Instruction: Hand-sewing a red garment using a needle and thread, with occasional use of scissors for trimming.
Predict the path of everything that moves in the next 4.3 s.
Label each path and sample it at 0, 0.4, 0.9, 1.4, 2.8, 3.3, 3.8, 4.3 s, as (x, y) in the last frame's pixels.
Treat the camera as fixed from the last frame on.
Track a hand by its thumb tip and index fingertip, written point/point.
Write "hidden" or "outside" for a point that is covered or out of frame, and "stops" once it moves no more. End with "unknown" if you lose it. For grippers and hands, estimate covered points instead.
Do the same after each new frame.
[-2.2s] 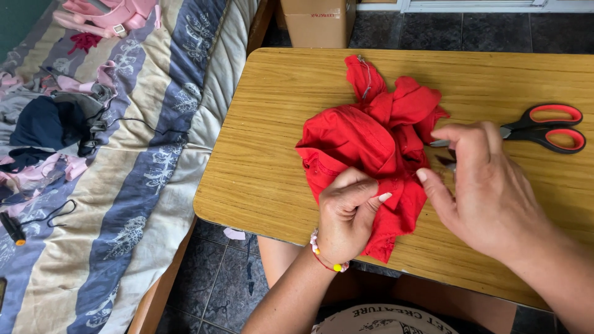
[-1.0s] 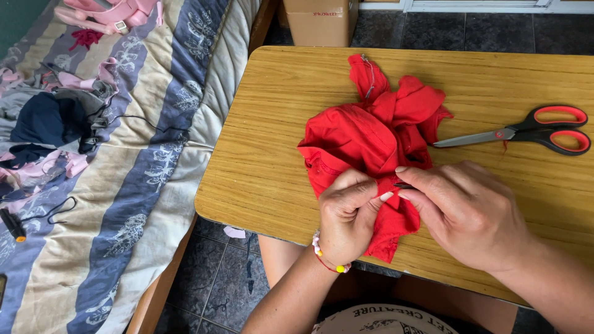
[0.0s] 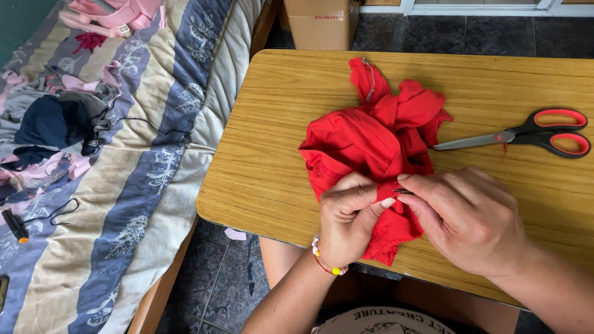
small metal thread snips: (407, 191) (402, 192) (401, 194) (464, 207) hidden (448, 153) (407, 195) (405, 191)
left hand: (391, 197)/(397, 198) (392, 200)/(398, 199) (394, 202)/(403, 203) (389, 193)/(401, 184) (388, 193)/(397, 193) stops
right hand: (402, 192)/(405, 182) (404, 195)/(402, 183) (408, 196)/(399, 187) (409, 196)/(410, 170) (441, 184)/(448, 107) (422, 158)/(433, 128) (420, 190)/(408, 184) (403, 190)/(410, 186)

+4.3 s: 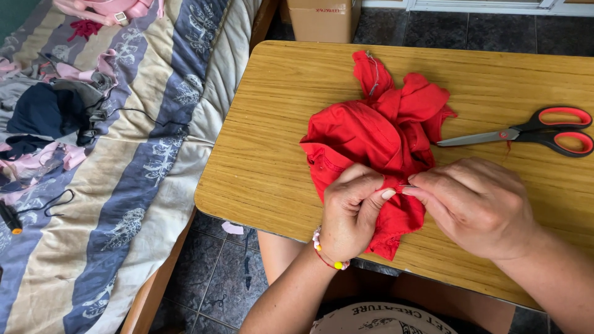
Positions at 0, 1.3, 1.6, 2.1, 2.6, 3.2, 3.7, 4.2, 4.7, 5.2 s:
small metal thread snips: (408, 186) (417, 205) (463, 201) (470, 197) (429, 161) (413, 184) (413, 184) (407, 185) (460, 187) (455, 189)
left hand: (390, 187)/(399, 187) (395, 192)/(405, 195) (394, 190)/(403, 191) (393, 186)/(410, 183) (394, 185)/(398, 190) (390, 187)/(399, 178) (390, 188)/(400, 178) (391, 190)/(399, 188) (392, 190)/(403, 185) (394, 188)/(411, 182)
right hand: (407, 186)/(414, 181) (421, 205)/(422, 193) (414, 193)/(406, 175) (439, 169)/(428, 173) (443, 172)/(430, 139) (405, 191)/(419, 185) (405, 191)/(418, 185) (404, 194)/(411, 182) (415, 193)/(423, 171) (424, 174)/(418, 176)

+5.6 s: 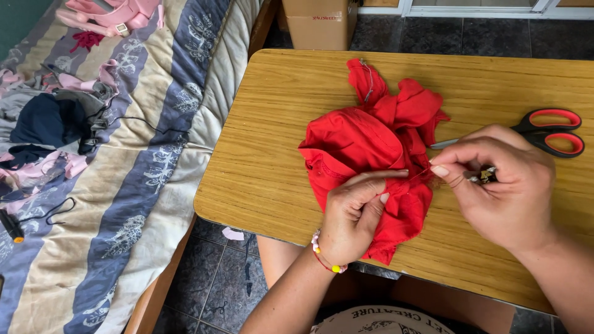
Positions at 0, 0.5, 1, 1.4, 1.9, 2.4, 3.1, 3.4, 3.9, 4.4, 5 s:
small metal thread snips: (484, 175) (421, 181) (408, 191) (408, 190) (420, 206) (440, 196) (448, 198) (440, 201) (468, 193) (458, 150) (407, 187)
left hand: (386, 189)/(404, 185) (389, 192)/(396, 189) (387, 195)/(396, 187) (388, 195)/(398, 192) (388, 196)/(400, 196) (388, 200)/(387, 209) (393, 198)/(395, 196) (392, 201)/(395, 196) (396, 201)/(396, 198) (387, 196)/(391, 192) (383, 192)/(387, 187)
right hand: (435, 158)/(439, 159) (423, 185)/(433, 180) (400, 194)/(416, 197) (401, 192)/(417, 197) (403, 206)/(415, 204) (405, 194)/(396, 186) (411, 189)/(397, 170) (403, 195)/(394, 186) (435, 169)/(430, 171) (433, 171)/(459, 127) (406, 192)/(408, 182)

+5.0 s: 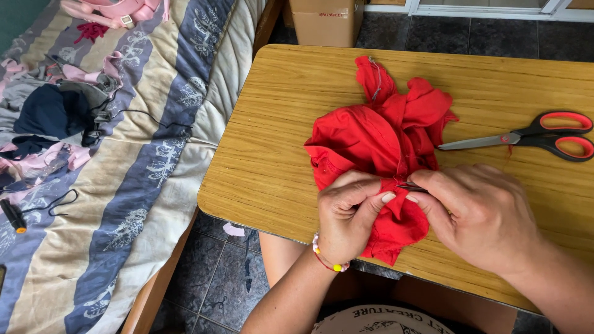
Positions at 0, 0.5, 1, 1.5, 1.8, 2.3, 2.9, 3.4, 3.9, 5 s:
small metal thread snips: (415, 187) (413, 189) (451, 207) (452, 198) (467, 198) (439, 181) (416, 187) (414, 188) (409, 190) (515, 174)
left hand: (391, 192)/(394, 188) (392, 194)/(395, 190) (394, 192)/(400, 189) (400, 194)/(409, 189) (402, 196)/(405, 194) (393, 192)/(392, 190) (391, 193)/(393, 186) (393, 194)/(397, 188) (396, 198)/(403, 194) (396, 192)/(403, 189)
right hand: (414, 192)/(416, 183) (410, 195)/(413, 182) (413, 199)/(412, 179) (424, 181)/(416, 183) (447, 171)/(437, 173) (425, 186)/(429, 167) (411, 193)/(418, 181) (410, 194)/(413, 182) (414, 199)/(405, 178) (465, 150)/(471, 153)

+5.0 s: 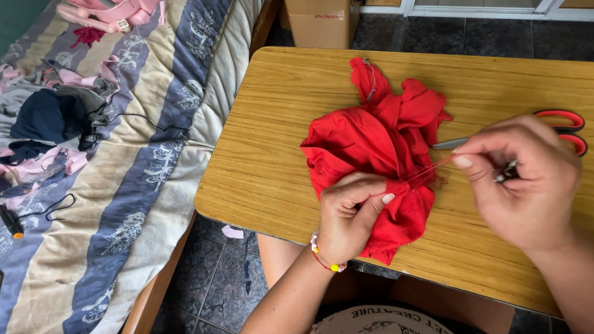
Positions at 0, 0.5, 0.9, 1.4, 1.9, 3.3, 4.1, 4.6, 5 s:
red garment: (375, 156) (374, 157) (373, 156) (373, 161) (379, 160) (381, 156) (384, 158) (383, 157) (387, 149)
small metal thread snips: (507, 172) (484, 163) (467, 156) (447, 149) (479, 143) (482, 190) hidden hidden (440, 193)
left hand: (391, 192)/(398, 189) (365, 186)/(377, 188) (389, 212)/(385, 207) (379, 203)/(388, 206) (406, 206)/(407, 201) (405, 194)/(401, 195) (388, 200)/(397, 199) (388, 199)/(392, 193) (397, 216)/(411, 200)

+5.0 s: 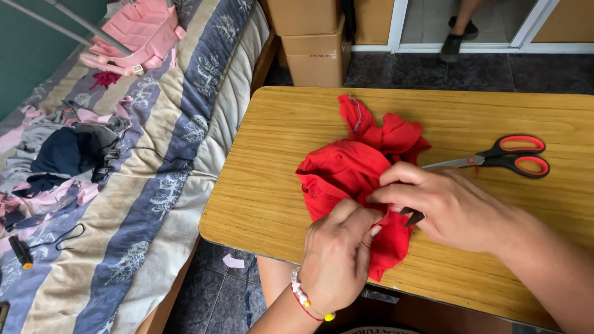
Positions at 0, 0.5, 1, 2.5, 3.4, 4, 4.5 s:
red garment: (364, 178) (369, 191) (366, 192) stops
small metal thread snips: (414, 215) (446, 188) (437, 189) (458, 213) (446, 213) (440, 176) (445, 232)
left hand: (372, 234)/(384, 221) (385, 226)/(386, 226) (393, 224)/(397, 221) (381, 221)/(383, 215) (382, 223)/(384, 218) (379, 220)/(382, 216) (371, 214)/(375, 213)
right hand: (426, 213)/(380, 203) (411, 192)/(417, 196) (402, 190)/(405, 195) (413, 216)/(402, 190) (409, 203)/(405, 202) (418, 189)/(427, 158) (405, 207)/(405, 210)

